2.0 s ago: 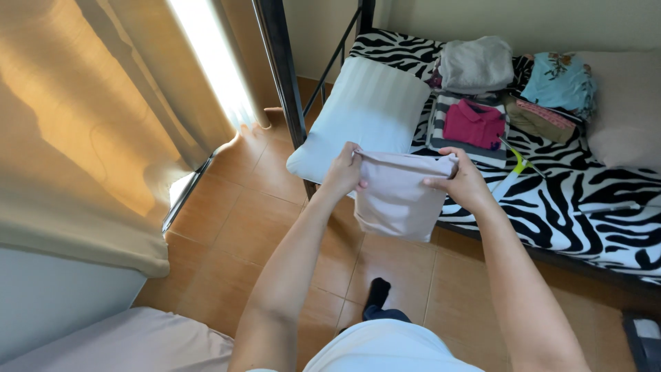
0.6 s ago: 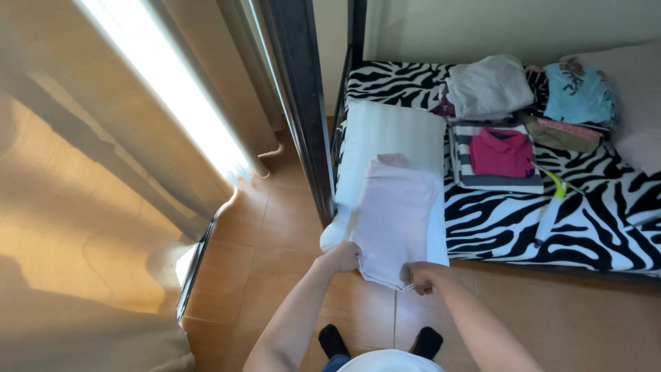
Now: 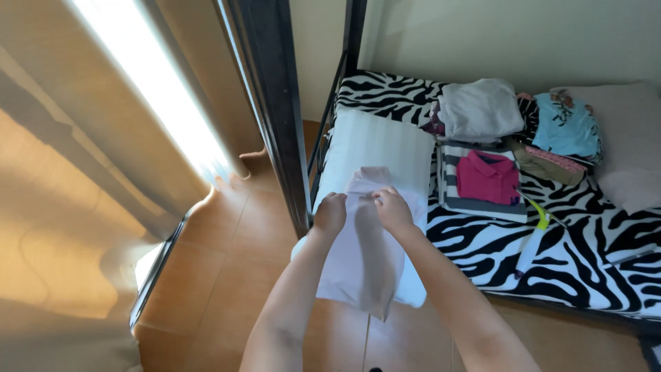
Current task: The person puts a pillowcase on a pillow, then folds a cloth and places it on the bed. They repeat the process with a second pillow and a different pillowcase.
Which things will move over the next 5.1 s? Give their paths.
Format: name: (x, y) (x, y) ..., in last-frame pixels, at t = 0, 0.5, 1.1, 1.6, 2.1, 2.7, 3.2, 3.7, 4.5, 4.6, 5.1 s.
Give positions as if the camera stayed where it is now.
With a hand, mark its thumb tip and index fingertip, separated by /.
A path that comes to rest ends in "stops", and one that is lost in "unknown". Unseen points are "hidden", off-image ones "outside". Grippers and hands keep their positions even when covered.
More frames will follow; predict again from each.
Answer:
folded pale pink cloth: (364, 246) (368, 262) (373, 258) (378, 255) (390, 248) (390, 246) (391, 254) (396, 245) stops
left hand: (344, 198)/(347, 200) (354, 193)/(358, 189) (370, 180)/(371, 180) (376, 173)/(380, 178) (376, 190)/(378, 184) (362, 222)/(352, 210) (373, 225)/(371, 231) (366, 263)/(358, 260) (368, 222)/(367, 211) (365, 226)/(363, 209) (381, 249)/(376, 220)
right hand: (376, 201)/(375, 197) (364, 197)/(370, 186) (379, 189)/(382, 189) (383, 206)/(392, 210) (446, 191)/(449, 192) (433, 227)/(449, 222) (436, 232)/(425, 240) (415, 273)/(418, 277) (431, 248)/(429, 250) (432, 248)/(443, 242) (404, 253)/(411, 236)

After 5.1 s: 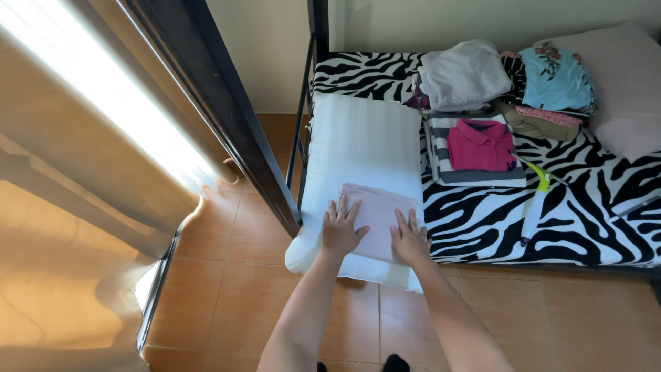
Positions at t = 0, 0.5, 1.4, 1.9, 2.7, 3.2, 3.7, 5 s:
folded pale pink cloth: (377, 222) (394, 189) (366, 207) (346, 231) stops
left hand: (367, 227)/(358, 199) (374, 206)/(379, 185) (341, 244)/(335, 227) (332, 271)/(321, 250) outside outside outside outside
right hand: (391, 228)/(397, 211) (402, 216)/(398, 208) (377, 239)/(380, 219) (373, 268)/(379, 257) outside/(571, 371) outside outside outside

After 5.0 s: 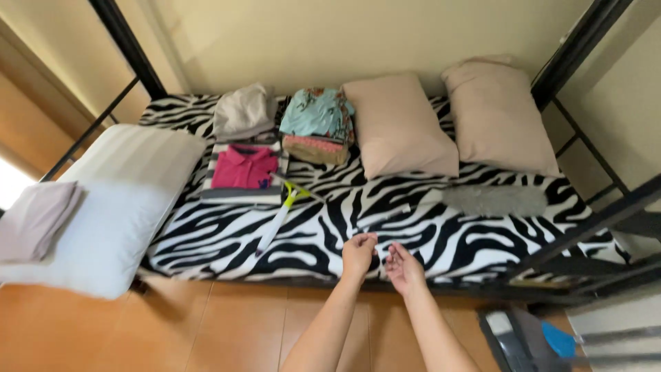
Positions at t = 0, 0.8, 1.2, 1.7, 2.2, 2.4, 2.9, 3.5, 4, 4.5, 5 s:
pale pink pillowcase: (399, 126) (391, 127) (393, 131) (395, 185) (380, 217) (381, 225) (367, 250) (348, 234) (278, 282) (272, 336) (306, 348)
white pillow with teal print: hidden hidden hidden hidden hidden hidden hidden hidden hidden (260, 289) (283, 350)
left hand: (374, 236)/(376, 237) (364, 167)/(365, 168) (364, 178)/(366, 182) (366, 254)/(366, 259) (330, 234)/(321, 236) (336, 263)/(325, 253) (310, 294)/(303, 287) (375, 242)/(325, 214) (277, 350)/(275, 327) outside (237, 302)/(187, 293)
right hand: (396, 245)/(393, 245) (377, 206)/(374, 200) (379, 214)/(376, 208) (390, 224)/(379, 223) (348, 269)/(357, 253) (368, 294)/(362, 291) (409, 254)/(413, 266) (352, 322)/(347, 305) (378, 278)/(360, 291) (299, 316)/(283, 286) (331, 354)/(306, 344)

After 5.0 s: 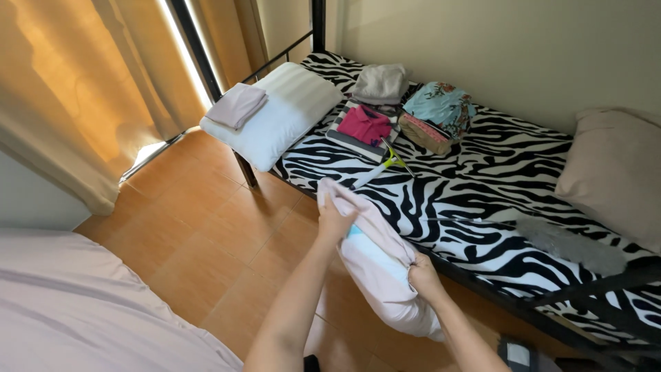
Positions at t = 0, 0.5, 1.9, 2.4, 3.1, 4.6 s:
pale pink pillowcase: (382, 263) (383, 297) (331, 272) (367, 252) (314, 277) (376, 285)
white pillow with teal print: (374, 251) (375, 259) (355, 247) (414, 220) (388, 247) (332, 249)
left hand: (354, 211)/(326, 193) (321, 231)/(323, 223) (310, 212)/(309, 216) (379, 230)/(371, 199) (343, 232)/(352, 214) (386, 220)/(380, 218)
right hand: (405, 266)/(392, 253) (435, 277)/(422, 264) (348, 251)/(345, 241) (384, 224)/(393, 219) (440, 250)/(439, 243) (406, 234)/(406, 223)

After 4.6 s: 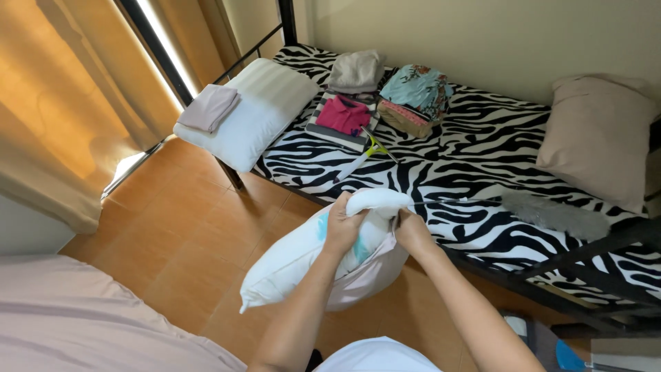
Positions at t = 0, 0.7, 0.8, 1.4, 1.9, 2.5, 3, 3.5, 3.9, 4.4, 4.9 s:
pale pink pillowcase: (367, 274) (365, 266) (366, 265) (342, 271) (361, 266) (305, 258) (284, 253) (294, 252) (311, 248) (299, 241) (289, 226)
white pillow with teal print: (320, 243) (322, 221) (321, 222) (315, 219) (368, 188) (375, 185) (402, 232) (411, 219) (412, 196) (417, 214) (413, 205)
left hand: (369, 208)/(363, 207) (359, 192)/(350, 191) (363, 194)/(355, 191) (371, 192)/(365, 185) (320, 246)/(288, 201) (341, 196)/(336, 183) (345, 220)/(329, 208) (354, 221)/(340, 223) (339, 201)/(346, 197) (344, 209)/(343, 206) (329, 208)/(341, 200)
right hand: (393, 221)/(392, 210) (391, 207)/(395, 184) (383, 215)/(389, 195) (344, 231)/(366, 195) (415, 173)/(415, 170) (354, 234)/(367, 219) (358, 215)/(353, 217) (365, 228)/(363, 223) (433, 205)/(424, 196) (456, 206)/(439, 196) (407, 224)/(390, 234)

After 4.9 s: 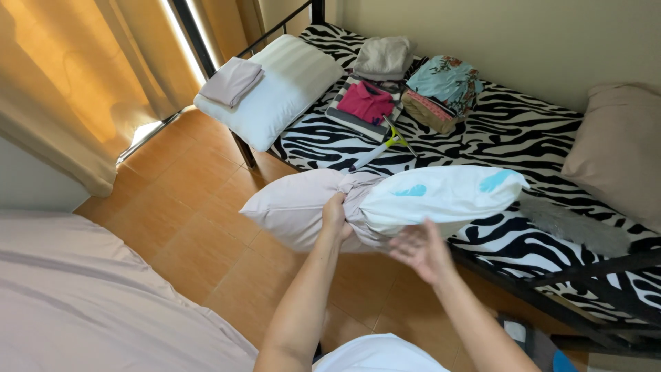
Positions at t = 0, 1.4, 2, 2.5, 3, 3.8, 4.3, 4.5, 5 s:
pale pink pillowcase: (305, 207) (350, 217) (378, 180) (346, 220) (307, 207) (312, 203) (344, 212) (358, 193) (364, 173)
white pillow with teal print: (434, 198) (486, 230) (528, 232) (470, 250) (387, 245) (433, 226) (471, 230) (479, 218) (470, 204)
left hand: (347, 192)/(359, 185) (365, 181)/(359, 178) (407, 221)/(404, 216) (377, 206)/(400, 194) (363, 197)/(366, 201) (350, 229)/(351, 222) (387, 194)/(385, 190) (408, 177)/(407, 171) (415, 171)/(408, 163)
right hand: (427, 217)/(407, 225) (427, 216)/(431, 211) (471, 194)/(465, 190) (417, 251)/(424, 221) (388, 244)/(389, 229) (407, 180)/(405, 175) (423, 179)/(418, 165) (421, 211)/(418, 218) (426, 169)/(418, 179)

